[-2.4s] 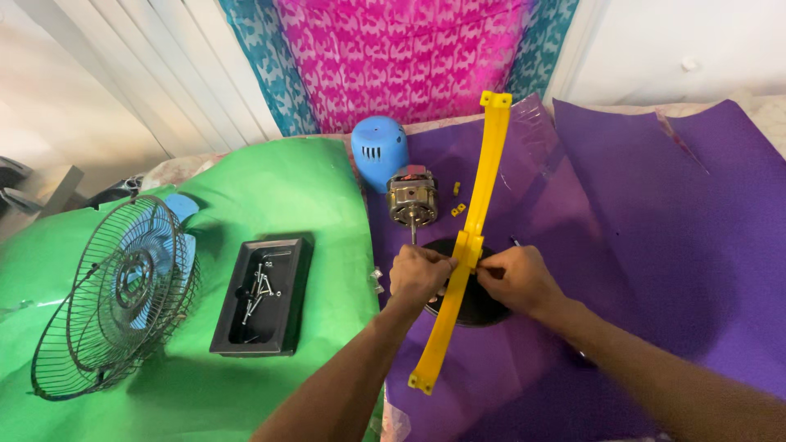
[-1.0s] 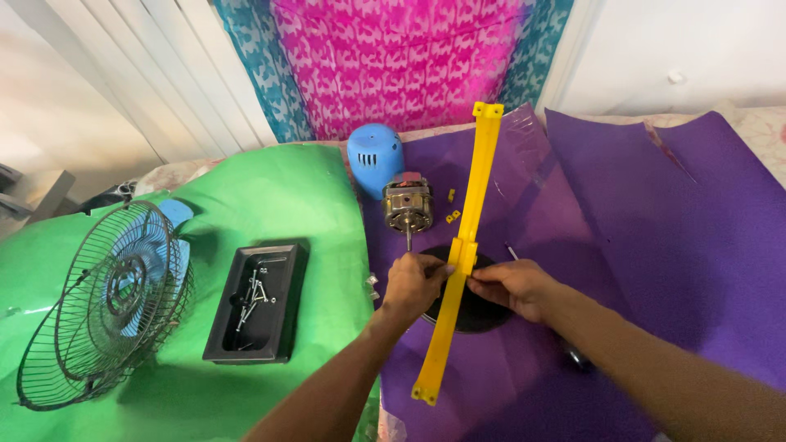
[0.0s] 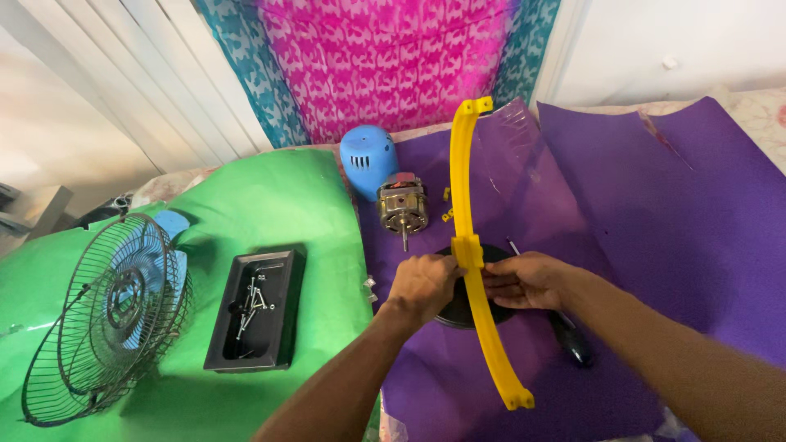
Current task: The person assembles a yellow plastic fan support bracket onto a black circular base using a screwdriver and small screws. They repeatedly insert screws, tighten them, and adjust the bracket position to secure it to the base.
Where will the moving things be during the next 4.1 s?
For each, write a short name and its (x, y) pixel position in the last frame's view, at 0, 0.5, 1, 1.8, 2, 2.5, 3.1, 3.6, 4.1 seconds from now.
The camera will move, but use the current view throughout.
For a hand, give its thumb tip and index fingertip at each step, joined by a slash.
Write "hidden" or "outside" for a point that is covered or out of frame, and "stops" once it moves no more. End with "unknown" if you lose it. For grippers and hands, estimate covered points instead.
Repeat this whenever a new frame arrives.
right hand: (491, 266)/(482, 277) (488, 259)/(483, 269) (487, 266)/(482, 255) (484, 263)/(481, 259) (487, 268)/(483, 262) (484, 258)/(479, 266) (492, 253)/(486, 257) (483, 263)/(477, 265) (488, 253)/(481, 256)

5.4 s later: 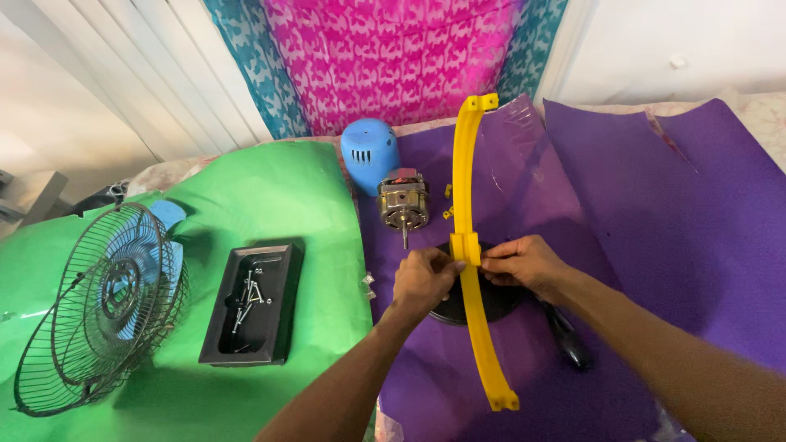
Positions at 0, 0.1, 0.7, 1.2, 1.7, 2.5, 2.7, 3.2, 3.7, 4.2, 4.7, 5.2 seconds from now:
left hand: (462, 265)/(451, 268) (462, 265)/(451, 268) (461, 263)/(453, 268) (465, 253)/(462, 270) (462, 263)/(451, 266) (461, 260)/(453, 267) (462, 255)/(463, 269) (458, 260)/(456, 270) (460, 268)/(449, 264) (461, 259)/(467, 270) (463, 260)/(458, 263) (466, 258)/(452, 254)
right hand: (485, 264)/(479, 266) (484, 263)/(479, 265) (491, 260)/(484, 260) (485, 269)/(481, 258) (487, 260)/(481, 264) (489, 262)/(483, 251) (492, 258)/(483, 250) (489, 266)/(484, 254) (483, 259)/(478, 268) (488, 266)/(485, 252) (487, 262)/(481, 259) (490, 251)/(484, 263)

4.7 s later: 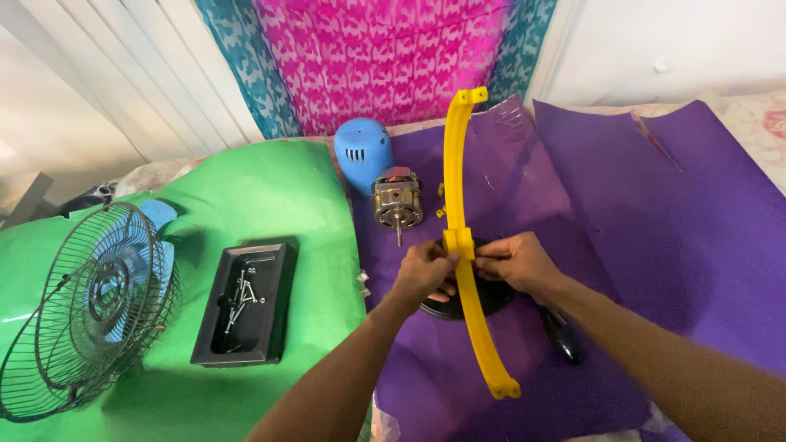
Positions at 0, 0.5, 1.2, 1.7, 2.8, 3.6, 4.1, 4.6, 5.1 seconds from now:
yellow curved plastic bracket: (459, 244) (459, 243) (459, 243) (457, 243) (458, 247) (457, 239) (452, 227) (493, 230) (475, 222)
black circular base: (464, 279) (464, 279) (464, 279) (464, 279) (465, 280) (497, 254) (483, 220) (451, 227) (456, 246)
left hand: (453, 257)/(448, 261) (457, 256)/(442, 252) (458, 258)/(445, 260) (453, 252)/(452, 264) (439, 252)/(446, 254) (411, 248)/(417, 240) (457, 252)/(456, 236) (478, 247)/(465, 212) (468, 237)/(454, 232)
right hand: (477, 260)/(471, 256) (480, 249)/(474, 261) (480, 250)/(476, 262) (479, 258)/(475, 251) (478, 255)/(473, 259) (482, 243)/(484, 233) (479, 224)/(478, 218) (489, 241)/(480, 242) (495, 229)/(491, 237)

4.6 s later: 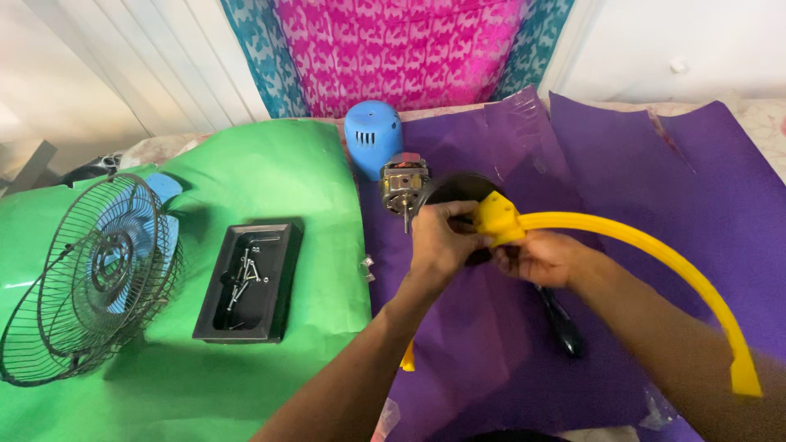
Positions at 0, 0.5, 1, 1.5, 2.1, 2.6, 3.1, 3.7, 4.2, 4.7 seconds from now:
yellow curved plastic bracket: (505, 223) (486, 215) (471, 240) (472, 241) (473, 242) (469, 242) (468, 240) (468, 240) (467, 243) (465, 232)
black circular base: (463, 219) (468, 238) (475, 274) (465, 277) (465, 277) (465, 277) (465, 277) (465, 277) (465, 277) (457, 273)
left hand: (489, 240)/(477, 204) (479, 230)/(465, 224) (458, 250)/(452, 254) (458, 249)/(458, 257) (462, 253)/(453, 259) (453, 233)/(452, 248) (335, 215)/(339, 221) (245, 252)/(242, 241) (323, 227)/(321, 215) (419, 237)/(411, 226)
right hand: (498, 235)/(489, 236) (505, 224)/(500, 231) (497, 255)/(493, 248) (492, 266)/(489, 256) (492, 263)/(489, 258) (484, 254)/(481, 247) (449, 255)/(446, 246) (448, 254)/(443, 246) (452, 265)/(493, 227) (477, 251)/(476, 220)

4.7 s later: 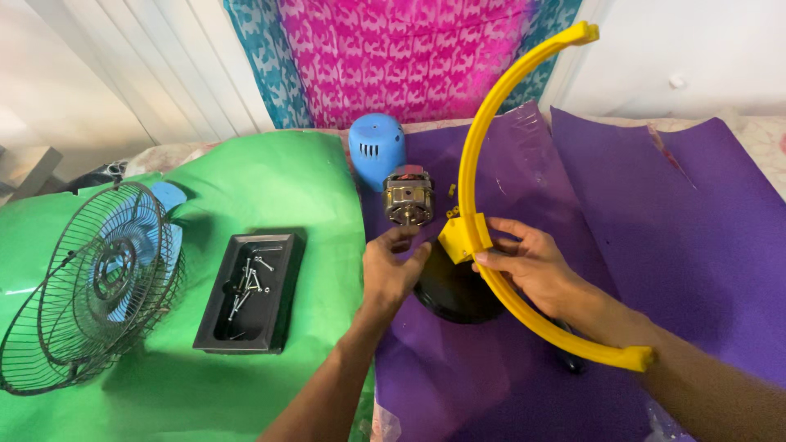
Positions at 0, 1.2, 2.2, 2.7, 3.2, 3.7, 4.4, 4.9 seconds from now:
yellow curved plastic bracket: (470, 237) (472, 243) (484, 241) (466, 224) (468, 247) (466, 252) (456, 243) (456, 243)
black circular base: (463, 277) (441, 240) (449, 220) (476, 262) (464, 284) (473, 281) (459, 277) (459, 277)
left hand: (425, 242)/(416, 231) (463, 261)/(459, 225) (471, 254)/(474, 223) (480, 229)/(474, 215) (461, 251)/(466, 229) (441, 251)/(442, 241) (368, 223)/(364, 219) (256, 257)/(248, 251)
right hand: (482, 257)/(481, 225) (504, 233)/(480, 236) (499, 237)/(481, 236) (515, 235)/(509, 250) (492, 280)/(494, 262) (486, 276)/(480, 274) (475, 253)/(469, 252) (390, 263)/(386, 261)

